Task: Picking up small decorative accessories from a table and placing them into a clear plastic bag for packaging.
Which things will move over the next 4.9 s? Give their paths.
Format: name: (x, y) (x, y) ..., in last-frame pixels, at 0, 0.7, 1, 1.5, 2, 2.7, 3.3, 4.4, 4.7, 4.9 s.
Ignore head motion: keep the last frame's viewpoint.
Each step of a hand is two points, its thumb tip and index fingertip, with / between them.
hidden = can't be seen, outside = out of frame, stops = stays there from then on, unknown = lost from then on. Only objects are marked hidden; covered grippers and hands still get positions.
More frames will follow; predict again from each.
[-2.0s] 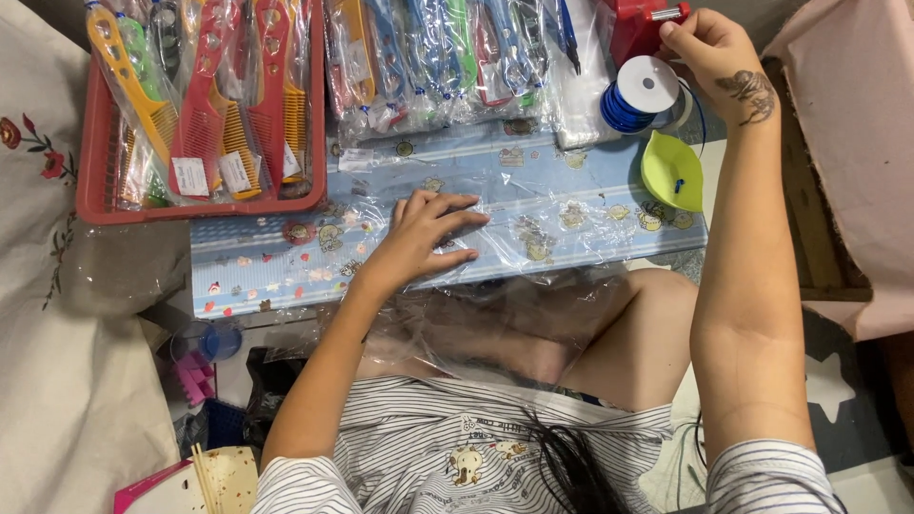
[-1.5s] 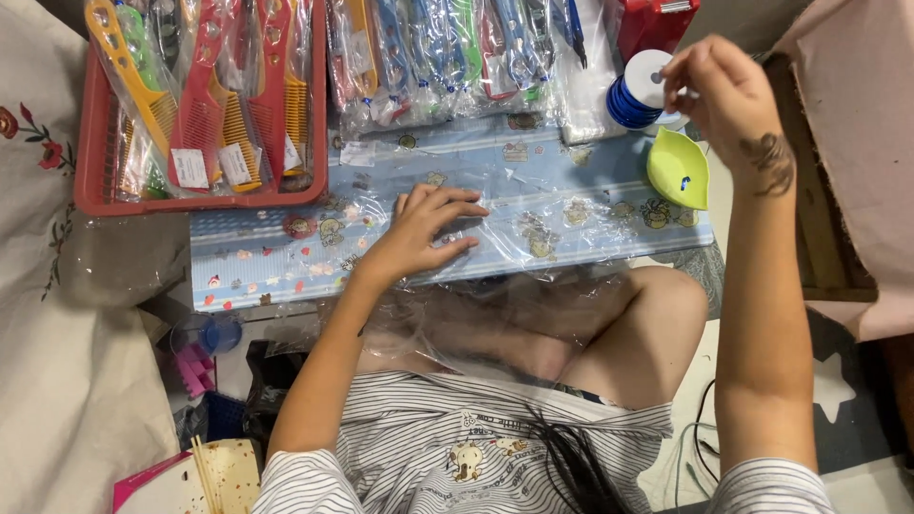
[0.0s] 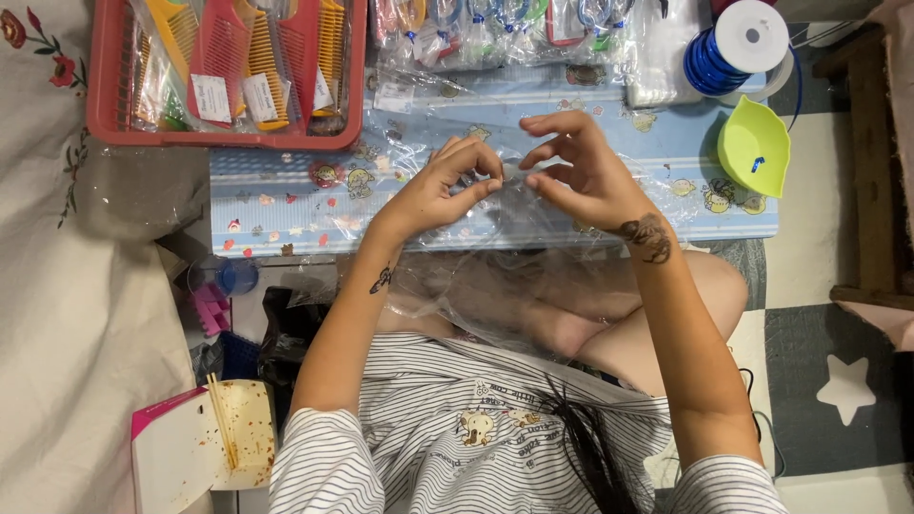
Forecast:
strip of clear tape: (520, 171) (538, 157) (541, 166) (559, 164) (557, 162) (539, 161) (534, 156) (537, 140) stops
left hand: (501, 185)/(500, 183) (506, 191)/(521, 158) (507, 195)/(519, 170) (464, 177)/(477, 152) (499, 259)/(513, 235) (509, 236)/(522, 215) (503, 236)/(522, 221) (497, 256)/(521, 211) (480, 268)/(516, 220) (478, 270)/(514, 222)
right hand: (534, 180)/(533, 128) (554, 160)/(557, 133) (563, 178)/(563, 160) (580, 171)/(573, 158) (575, 171)/(572, 160) (539, 192)/(545, 129) (537, 176)/(536, 131) (534, 165)/(543, 112) stops

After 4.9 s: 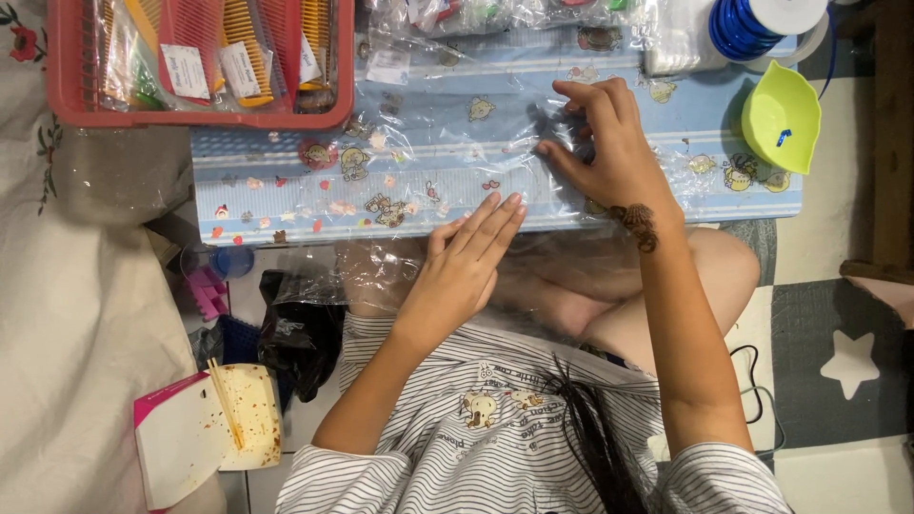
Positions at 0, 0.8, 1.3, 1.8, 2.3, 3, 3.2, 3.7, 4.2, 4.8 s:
strip of clear tape: (547, 117) (521, 161) (518, 152) (502, 171) (510, 173) (496, 188) (495, 189) (489, 192) (493, 175) (497, 165)
left hand: (483, 260)/(523, 209) (489, 264)/(524, 213) (483, 265)/(518, 219) (485, 264)/(515, 223) (483, 264)/(516, 220) (484, 266)/(515, 222) (484, 268)/(515, 222) (485, 267)/(514, 226) (485, 270)/(514, 232) (489, 268)/(515, 224)
right hand: (542, 144)/(555, 86) (528, 179)/(521, 145) (530, 158)/(520, 142) (520, 194)/(502, 150) (534, 202)/(500, 153) (530, 206)/(488, 168) (528, 208)/(485, 171) (527, 208)/(480, 177) (526, 198)/(486, 141) (526, 205)/(488, 131)

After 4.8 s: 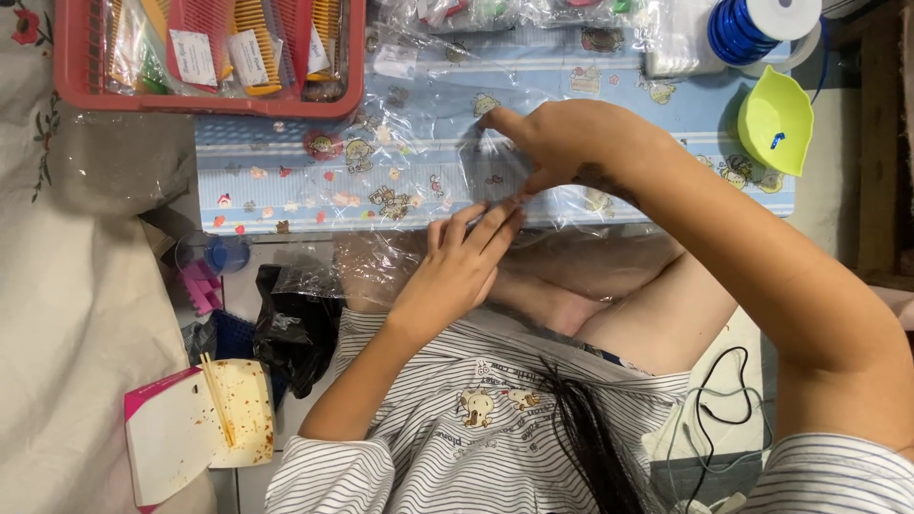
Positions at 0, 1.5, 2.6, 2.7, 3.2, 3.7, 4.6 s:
left hand: (490, 260)/(517, 216) (518, 239)/(535, 203) (543, 201)/(553, 166) stops
right hand: (528, 198)/(491, 124) (547, 169)/(549, 102) outside outside outside outside outside

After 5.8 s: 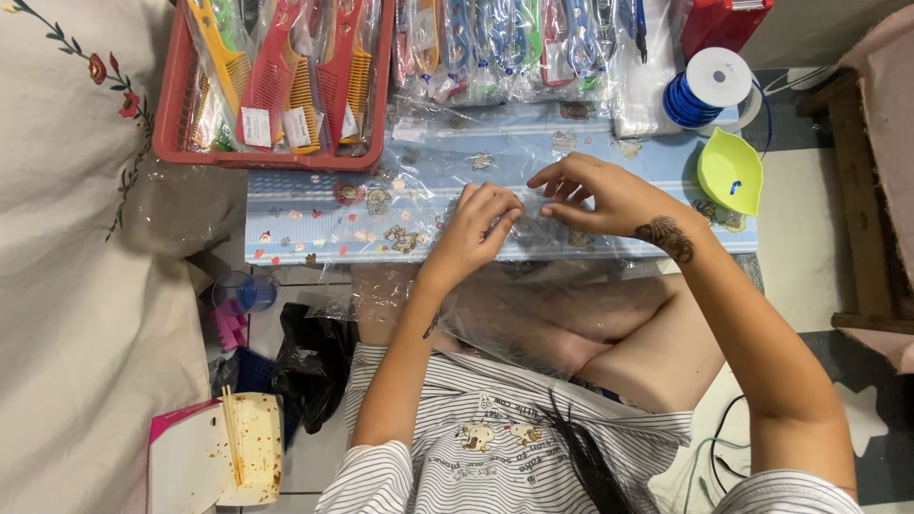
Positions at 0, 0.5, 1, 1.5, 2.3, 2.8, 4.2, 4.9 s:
strip of clear tape: (536, 198) (532, 204) (545, 185) (532, 202) (519, 201) (519, 198) (510, 196) hidden
left hand: (516, 215)/(521, 215) (517, 214)/(520, 216) (513, 213)/(516, 182) (523, 234)/(523, 199) (527, 241)/(512, 213) (528, 241)/(511, 216) (526, 238)/(510, 230) (524, 234)/(508, 232)
right hand: (544, 212)/(537, 184) (545, 206)/(542, 194) (581, 184)/(578, 175) (541, 208)/(534, 190) (531, 214)/(519, 190) (533, 211)/(522, 184) (527, 210)/(511, 183) (524, 191)/(518, 113)

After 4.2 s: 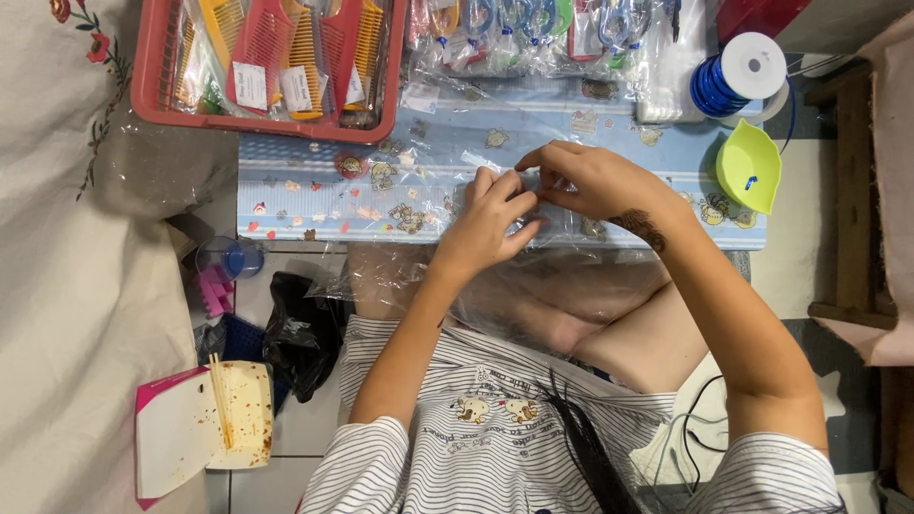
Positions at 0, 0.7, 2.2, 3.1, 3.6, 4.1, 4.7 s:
large clear plastic bag: (503, 220) (503, 220) (507, 225) (503, 220) (510, 219) (521, 219) (552, 270)
left hand: (540, 226)/(524, 217) (539, 223)/(522, 219) (527, 206)/(533, 199) (527, 203)/(534, 195) (507, 187)/(523, 175) (372, 221)/(355, 194) (345, 356)/(400, 345)
right hand: (543, 197)/(528, 167) (543, 177)/(543, 92) (553, 264)/(560, 264) (505, 270)/(513, 263) (608, 275)/(581, 274) (668, 271)/(667, 261) (741, 269)/(731, 267)

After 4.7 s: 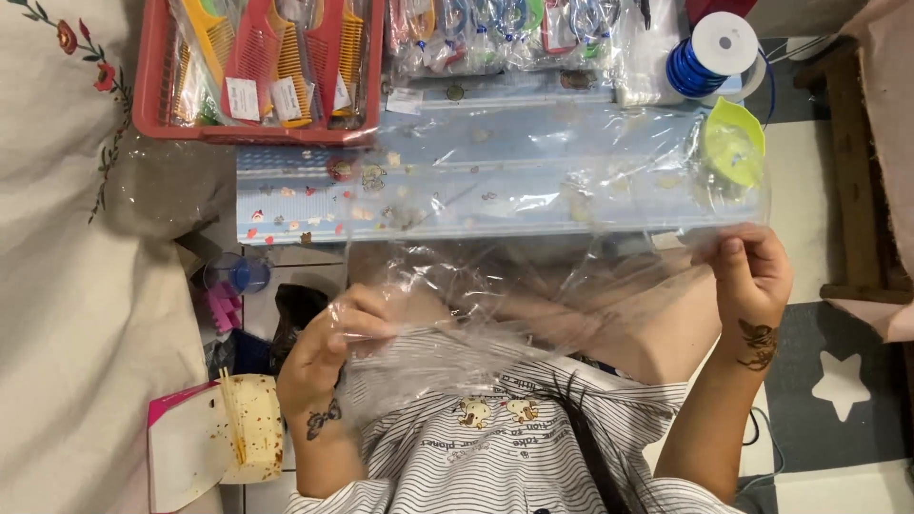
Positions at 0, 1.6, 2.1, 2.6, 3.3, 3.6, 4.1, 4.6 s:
large clear plastic bag: (543, 257) (531, 176) (532, 148) (557, 180) (554, 215) (548, 232) (521, 208) (537, 217)
left hand: (336, 341)/(391, 331) (466, 256)/(472, 219) (468, 250)/(481, 228) (481, 228)/(467, 206) (473, 217)/(488, 181) (470, 221)/(487, 180) (443, 261)/(441, 236) (512, 226)/(519, 192)

